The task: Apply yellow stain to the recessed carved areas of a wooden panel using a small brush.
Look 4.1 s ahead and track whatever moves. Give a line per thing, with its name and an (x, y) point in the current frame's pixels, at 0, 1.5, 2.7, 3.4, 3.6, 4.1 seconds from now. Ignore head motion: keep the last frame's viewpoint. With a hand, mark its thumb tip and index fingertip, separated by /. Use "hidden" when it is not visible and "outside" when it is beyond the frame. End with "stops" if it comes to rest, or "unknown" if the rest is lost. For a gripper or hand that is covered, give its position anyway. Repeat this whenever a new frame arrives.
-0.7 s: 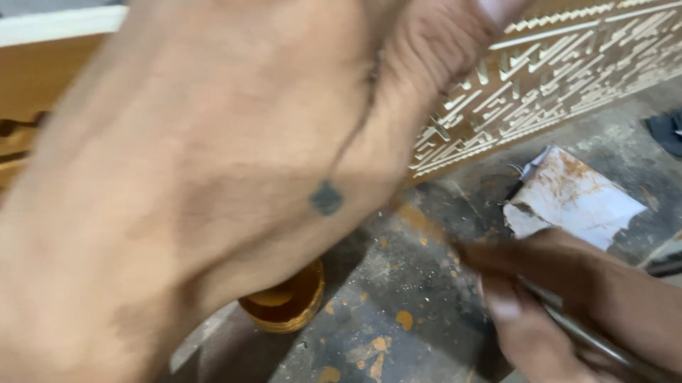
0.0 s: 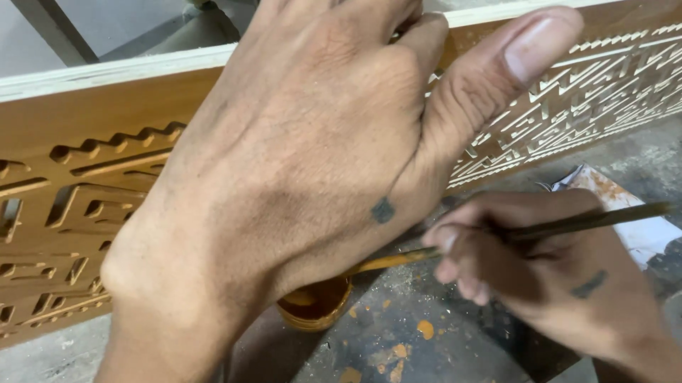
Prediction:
small thin paintbrush: (503, 237) (562, 274) (534, 283) (563, 274) (545, 279) (514, 290)
left hand: (543, 47)/(415, 108) (574, 52)/(422, 98) (564, 48)/(463, 69) (583, 49)/(461, 71) (571, 50)/(463, 69) (569, 60)/(477, 74)
right hand: (458, 236)/(443, 242) (514, 238)/(516, 214) (485, 247)/(484, 227) (509, 249)/(507, 221) (503, 256)/(502, 234) (487, 249)/(495, 223)

